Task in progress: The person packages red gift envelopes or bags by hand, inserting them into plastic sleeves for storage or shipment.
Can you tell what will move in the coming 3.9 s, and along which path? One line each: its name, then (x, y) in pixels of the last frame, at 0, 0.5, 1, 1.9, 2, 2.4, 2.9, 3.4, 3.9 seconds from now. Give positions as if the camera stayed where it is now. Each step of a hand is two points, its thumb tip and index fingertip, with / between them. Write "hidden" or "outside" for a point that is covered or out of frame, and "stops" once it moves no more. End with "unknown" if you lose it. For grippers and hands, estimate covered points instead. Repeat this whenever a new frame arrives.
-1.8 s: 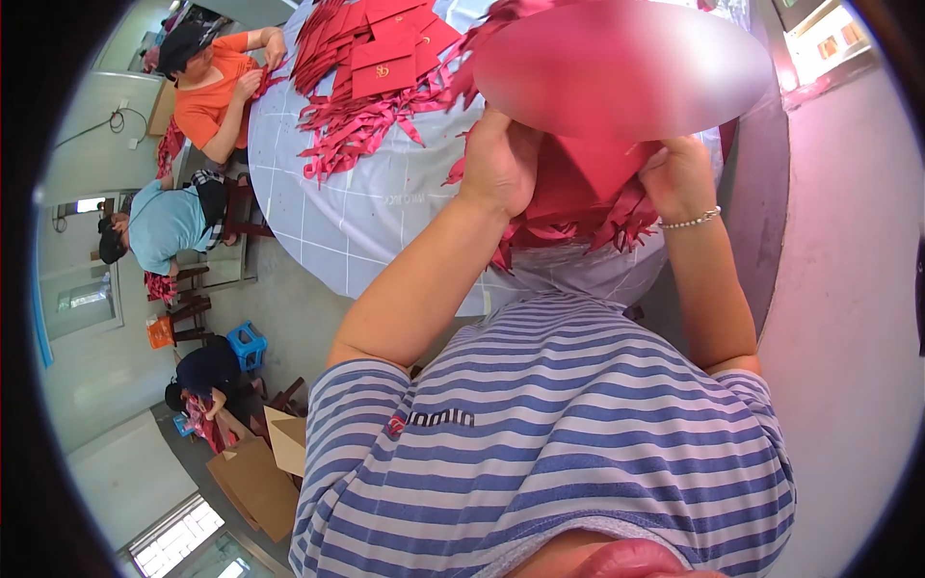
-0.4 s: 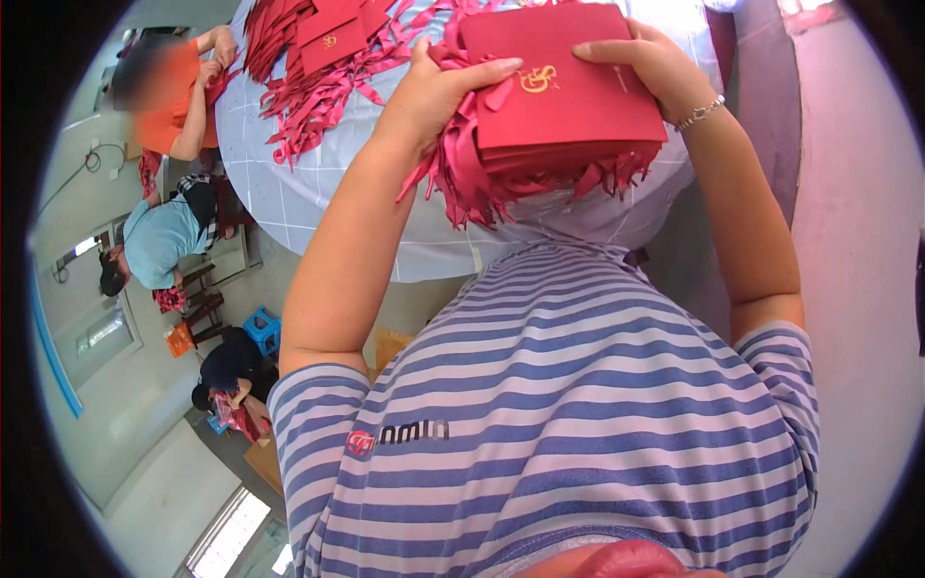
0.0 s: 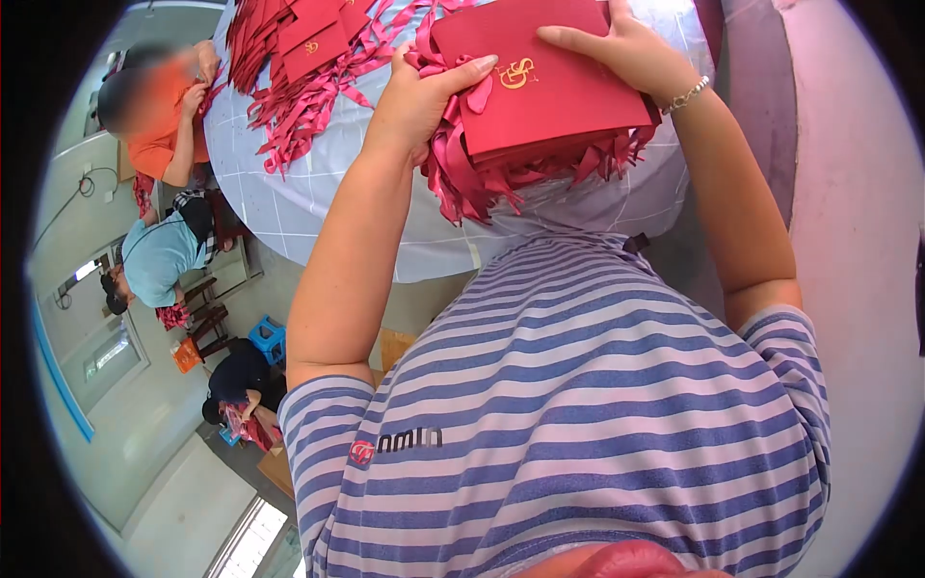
stack of red gift bags with ribbon handles: (538, 84) (530, 87) (515, 88) (516, 93) (512, 92) (514, 96) (513, 94) (511, 92) (521, 91)
clear plastic bag: (564, 205) (564, 205) (564, 205) (549, 198) (551, 191) (556, 192) (552, 193) (561, 193) (559, 203)
left hand: (493, 64)/(449, 45) (465, 55)/(486, 60) (468, 73)/(472, 74) (473, 80)/(470, 76) (472, 81)/(472, 78) (475, 84)/(475, 82) unknown
right hand: (547, 22)/(588, 11) (563, 5)/(527, 35) (544, 39)/(533, 35) (603, 107)/(604, 102) (622, 84)/(616, 83) (596, 48)/(594, 47) (573, 43)/(559, 33) outside/(526, 2) (643, 116)/(646, 106)

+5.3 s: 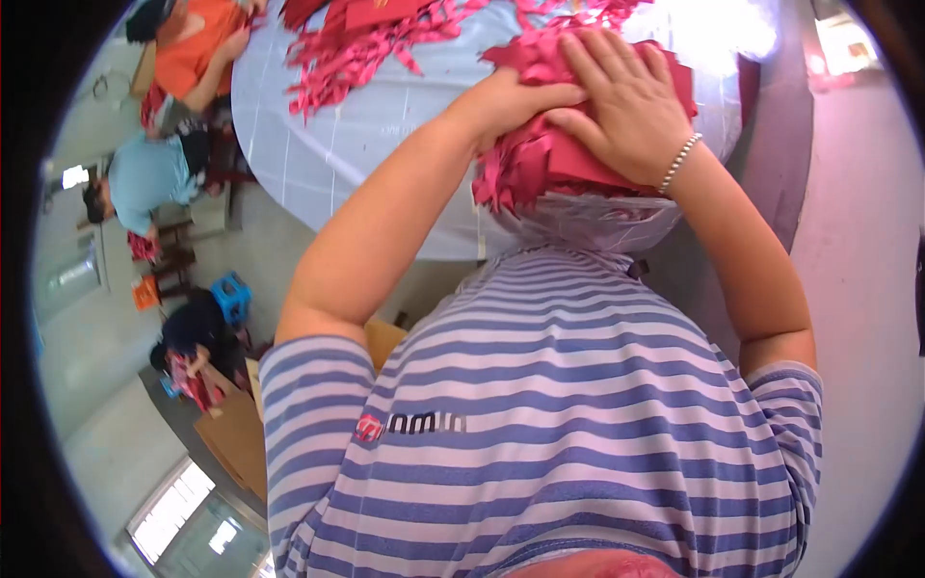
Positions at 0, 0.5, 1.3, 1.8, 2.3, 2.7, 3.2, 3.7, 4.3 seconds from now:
stack of red gift bags with ribbon handles: (593, 116) (562, 123) (553, 121) (550, 115) (552, 104) (556, 106) (560, 103) (572, 103) (567, 111)
clear plastic bag: (593, 220) (593, 213) (577, 203) (577, 205) (575, 212) (570, 214) (562, 210) (545, 203) (543, 209)
left hand: (584, 95)/(579, 75) (492, 161)/(492, 167) (489, 134)/(498, 138) (488, 113)/(487, 116) (515, 67)/(516, 72) (482, 63)/(484, 62) (543, 25)/(526, 30) (526, 38)/(504, 31) (457, 79)/(463, 82)
right hand: (558, 109)/(575, 36) (576, 104)/(581, 35) (582, 108)/(588, 37) (581, 113)/(585, 38) (579, 119)/(591, 38) (571, 118)/(587, 40) (566, 117)/(581, 38) (565, 113)/(579, 36) (572, 106)/(581, 33)

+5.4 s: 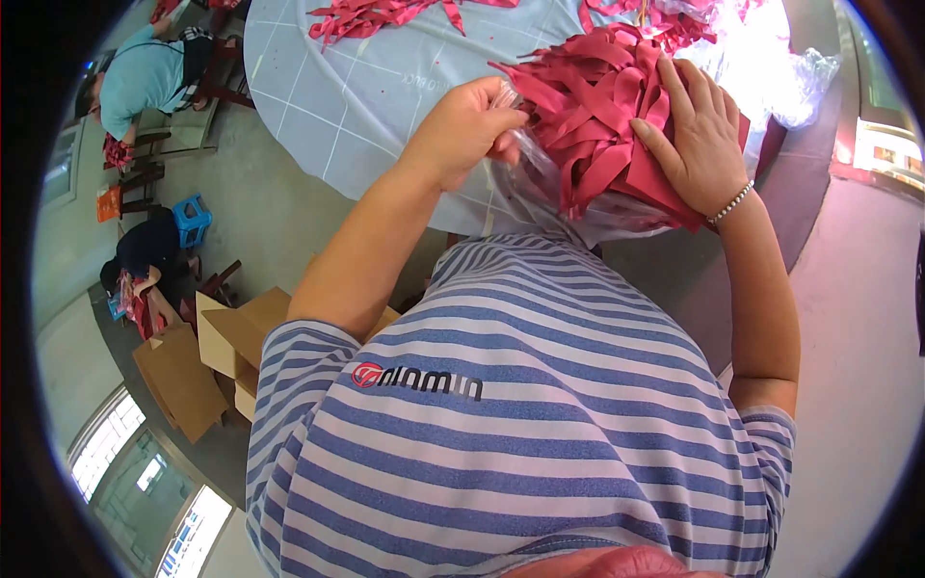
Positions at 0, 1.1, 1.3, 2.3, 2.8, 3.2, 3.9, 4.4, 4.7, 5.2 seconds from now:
stack of red gift bags with ribbon handles: (636, 133) (623, 140) (628, 141) (655, 145) (663, 144) (674, 142) (696, 151) (692, 155) stops
clear plastic bag: (556, 195) (536, 166) (539, 152) (593, 149) (636, 137) (672, 161) (657, 137) (639, 115) (626, 114) (679, 140)
left hand: (526, 115)/(513, 113) (587, 31)/(579, 36) (609, 15)/(604, 25) (614, 113)/(582, 184) (670, 137)/(622, 133) (729, 111)/(682, 109) (713, 122)/(684, 132) (708, 161)/(708, 132) (701, 178)/(731, 121) (699, 176)/(727, 122)
right hand: (636, 122)/(665, 54) (629, 142)/(655, 70) unknown

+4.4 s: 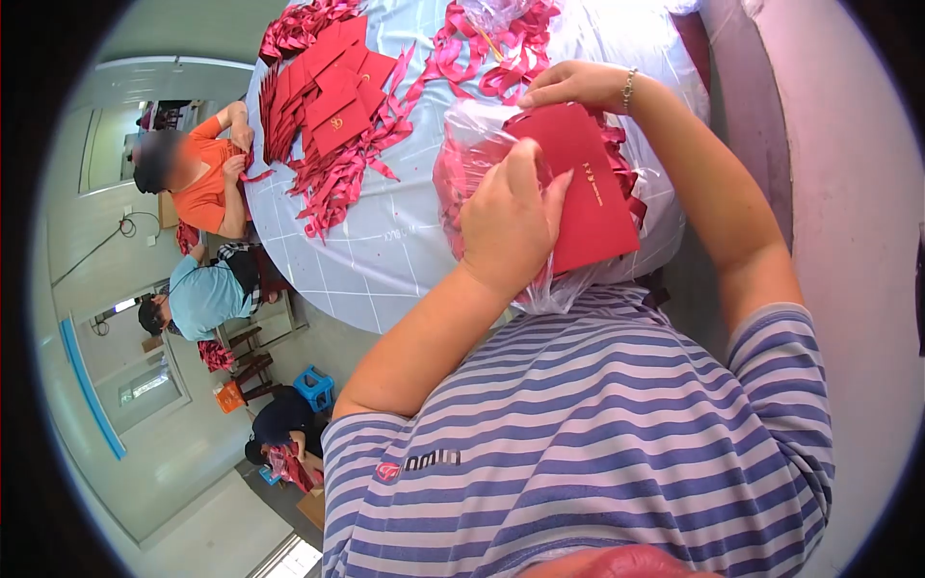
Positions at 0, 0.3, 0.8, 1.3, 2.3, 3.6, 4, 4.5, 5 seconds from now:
stack of red gift bags with ribbon handles: (546, 191) (546, 192) (552, 191) (553, 193) (548, 208) (528, 205) (535, 206) (560, 201) (554, 198)
clear plastic bag: (499, 188) (499, 189) (560, 164) (578, 185) (581, 219) (543, 217) (561, 185) (569, 194) (559, 193)
left hand: (568, 178)/(545, 156) (582, 194)/(557, 122) (581, 193)/(556, 125) (581, 191)/(556, 125) (591, 204)/(570, 138) (576, 203)/(550, 139) (579, 206)/(556, 138) (561, 207)/(548, 183) (567, 199)/(552, 163)
right hand: (525, 108)/(530, 111) (522, 119)/(531, 119) (592, 30)/(600, 32) (649, 108)/(650, 121) (667, 180)/(666, 209) (562, 97)/(534, 95) (583, 104)/(569, 105) (550, 97)/(537, 94) (571, 154)/(558, 108)

